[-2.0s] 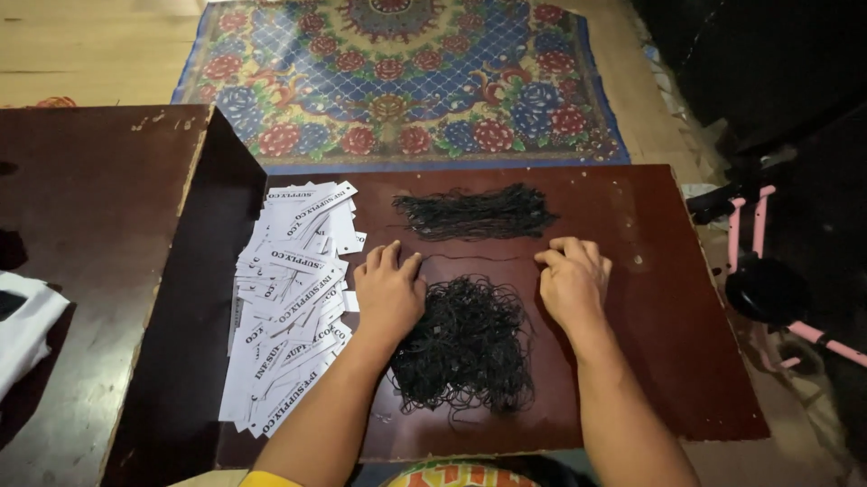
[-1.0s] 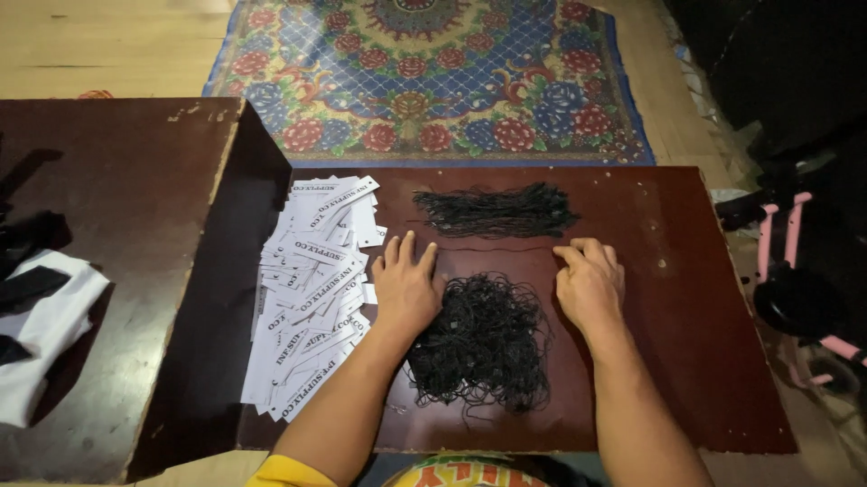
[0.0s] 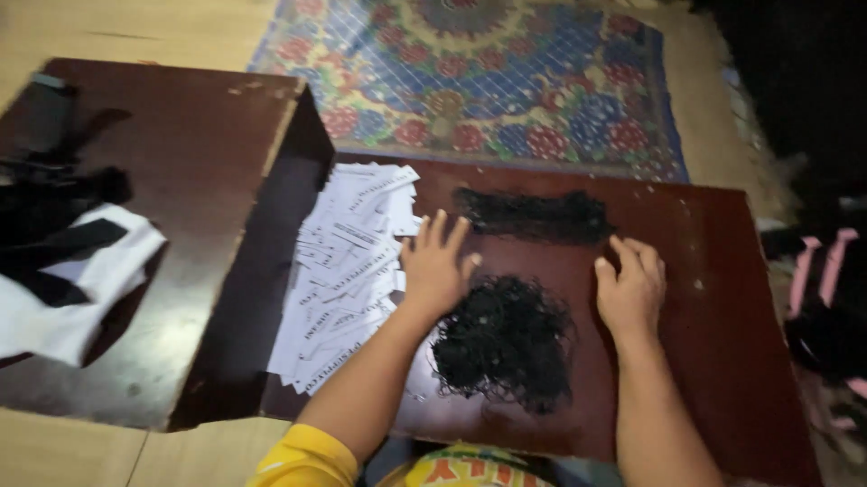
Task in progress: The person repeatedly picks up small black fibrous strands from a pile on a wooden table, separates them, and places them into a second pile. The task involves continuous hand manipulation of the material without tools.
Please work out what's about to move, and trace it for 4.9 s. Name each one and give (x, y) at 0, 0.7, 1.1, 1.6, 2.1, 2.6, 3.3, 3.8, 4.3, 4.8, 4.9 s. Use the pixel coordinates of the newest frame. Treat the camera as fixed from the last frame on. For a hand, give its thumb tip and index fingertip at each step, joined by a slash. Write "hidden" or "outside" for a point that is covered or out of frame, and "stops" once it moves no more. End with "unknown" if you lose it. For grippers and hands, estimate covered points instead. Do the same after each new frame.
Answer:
thin black string: hidden hidden hidden hidden hidden hidden (534, 301) (547, 289) (541, 274) (535, 261) (531, 256)
left hand: (476, 260)/(464, 222) (485, 332)/(478, 312) (487, 286)/(486, 281) (480, 270)/(488, 262) (490, 272)/(491, 272) (508, 290)/(502, 280) (526, 319)/(527, 312) (515, 304)/(517, 304) (490, 272)/(492, 273) (476, 261)/(473, 262) (467, 256)/(462, 254)
right hand: (600, 263)/(615, 240) (618, 256)/(648, 241) (620, 254)/(647, 242) (620, 254)/(648, 241) (547, 273)/(554, 250) (523, 297)/(520, 280) (546, 284)/(549, 285) (585, 264)/(587, 255) (596, 259)/(601, 254) stops

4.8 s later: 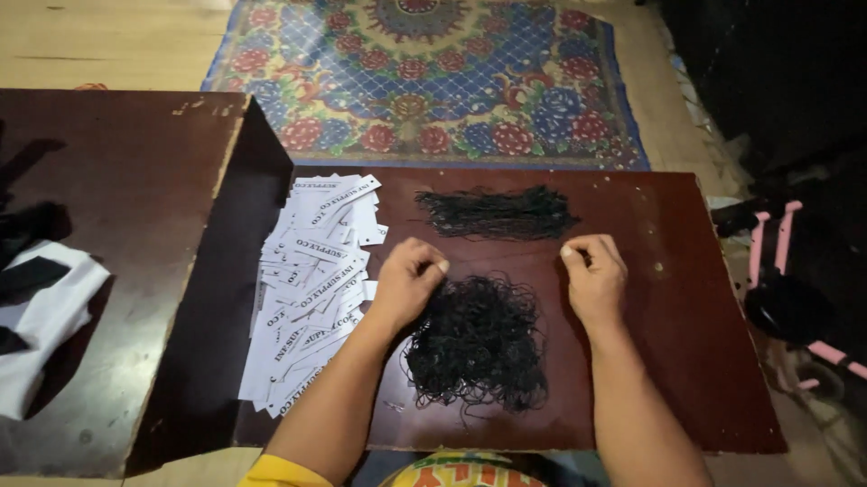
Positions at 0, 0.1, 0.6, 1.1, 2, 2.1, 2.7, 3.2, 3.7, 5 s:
thin black string: (504, 260) (501, 255) (493, 255) (494, 254) (500, 238) (500, 238) hidden hidden hidden hidden
left hand: (446, 265)/(444, 267) (437, 261)/(432, 259) (431, 257)/(423, 255) (421, 260)/(425, 259) (458, 271)/(440, 237) (458, 271)/(439, 236) (458, 331)/(456, 310) (470, 281)/(476, 273) (488, 299)/(484, 289) (448, 301)/(454, 307)
right hand: (568, 250)/(568, 248) (566, 252)/(568, 250) (558, 259)/(561, 257) (576, 260)/(565, 255) (557, 265)/(559, 245) (558, 266)/(561, 245) (531, 271)/(524, 256) (520, 277)/(511, 264) (485, 308)/(485, 300) (512, 298)/(507, 289)

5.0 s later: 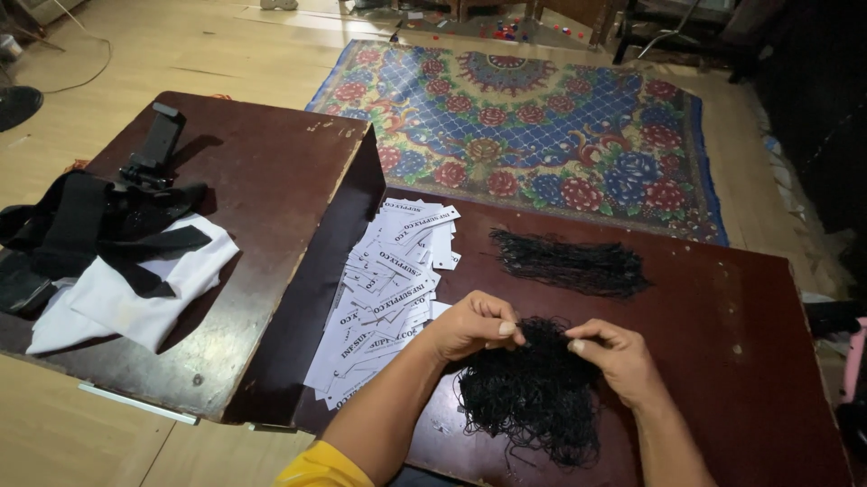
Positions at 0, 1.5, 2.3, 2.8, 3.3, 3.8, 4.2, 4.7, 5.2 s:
thin black string: (545, 337) (556, 339) (567, 340) (574, 338) (584, 328) (562, 305) stops
left hand: (515, 331)/(519, 339) (542, 331)/(546, 288) (546, 349)/(553, 353) (556, 339)/(539, 307) (539, 320)/(546, 327) (501, 290)/(495, 288) (500, 296)/(489, 291) (486, 289)/(488, 285) (497, 297)/(500, 283)
right hand: (571, 346)/(567, 336) (567, 344)/(561, 340) (593, 327)/(582, 328) (598, 330)/(589, 327) (635, 319)/(631, 314) (628, 314)/(629, 308) (617, 322)/(617, 314) (643, 322)/(633, 312) (633, 330)/(620, 320)

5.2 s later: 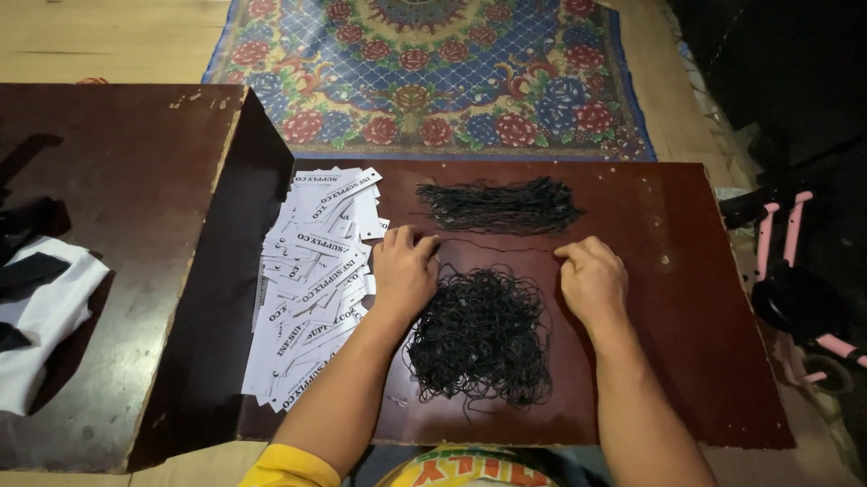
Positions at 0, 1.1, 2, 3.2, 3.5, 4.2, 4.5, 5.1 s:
left hand: (435, 257)/(435, 242) (450, 260)/(435, 223) (487, 298)/(489, 268) (440, 251)/(448, 256) (429, 243)/(427, 246) (443, 256)/(432, 259) (415, 246)/(417, 236) (434, 269)/(436, 246)
right hand: (572, 262)/(558, 255) (558, 259)/(560, 236) (516, 288)/(504, 282) (555, 261)/(554, 250) (563, 253)/(563, 245) (560, 257)/(557, 250) (571, 253)/(564, 245) (565, 264)/(553, 255)

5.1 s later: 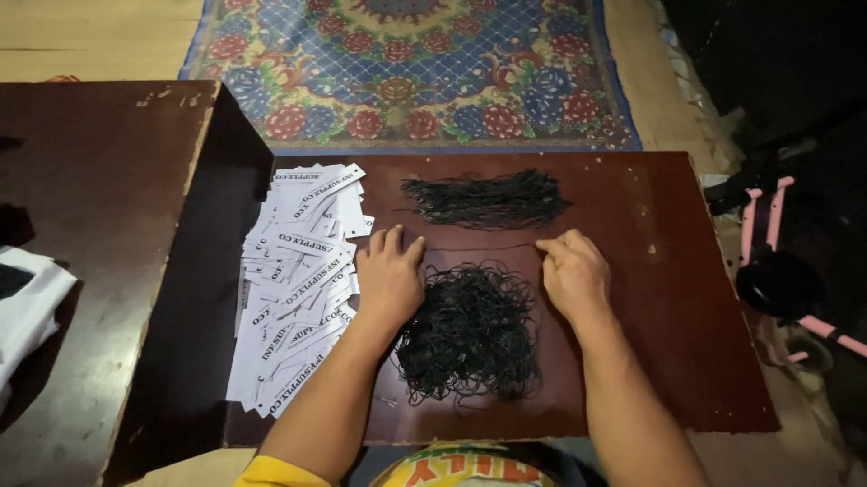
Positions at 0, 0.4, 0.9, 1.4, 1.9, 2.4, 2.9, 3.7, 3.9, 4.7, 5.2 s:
thin black string: (481, 248) (483, 228) hidden hidden hidden hidden hidden hidden hidden hidden hidden
left hand: (420, 265)/(422, 241) (443, 256)/(419, 225) (431, 245)/(415, 215) (445, 301)/(445, 295) (440, 268)/(438, 265) (450, 306)/(452, 292) (448, 303)/(454, 288) (449, 294)/(454, 284) (453, 285)/(443, 273) (470, 290)/(477, 293) (463, 292)/(471, 290)
right hand: (552, 256)/(540, 247) (542, 252)/(544, 233) (539, 250)/(536, 232) (519, 256)/(511, 246) (510, 262)/(503, 247) (466, 321)/(466, 316) (460, 313)/(463, 310) (473, 293)/(477, 302) (485, 289)/(486, 292) (504, 277)/(507, 273) (511, 273)/(513, 266)

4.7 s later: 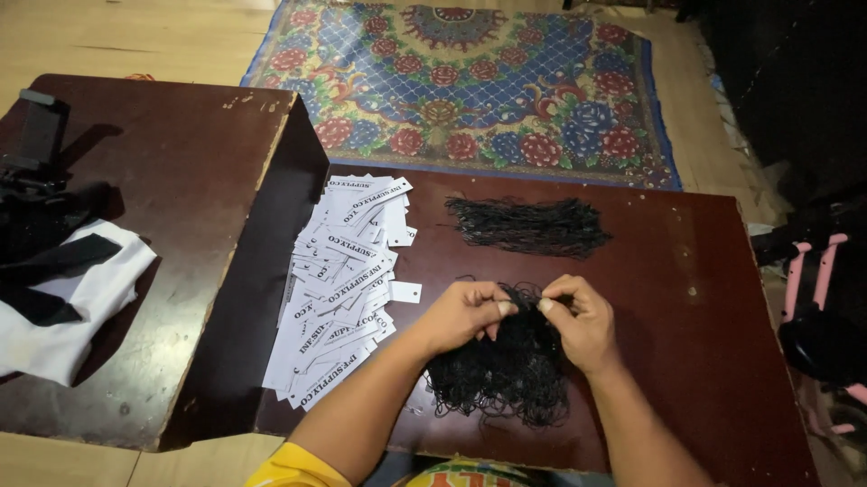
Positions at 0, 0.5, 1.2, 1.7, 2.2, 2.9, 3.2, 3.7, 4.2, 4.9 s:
thin black string: (527, 303) (525, 303) (521, 306) (521, 308) (525, 307) (524, 296) (519, 303) (539, 299) (553, 287) (524, 261)
left hand: (509, 308)/(516, 311) (501, 309)/(509, 308) (499, 309)/(494, 308) (492, 322)/(488, 320) (512, 310)/(508, 281) (510, 301)/(516, 306) (514, 311)/(519, 313) (508, 319)/(511, 323) (501, 317)/(497, 312) (462, 259)/(460, 261)
right hand: (544, 299)/(546, 295) (549, 296)/(552, 290) (542, 305)/(550, 292) (555, 293)/(555, 282) (536, 303)/(534, 296) (535, 300)/(532, 282) (521, 307)/(517, 293) (567, 279)/(568, 275) (605, 267)/(607, 261) (591, 268)/(593, 262)

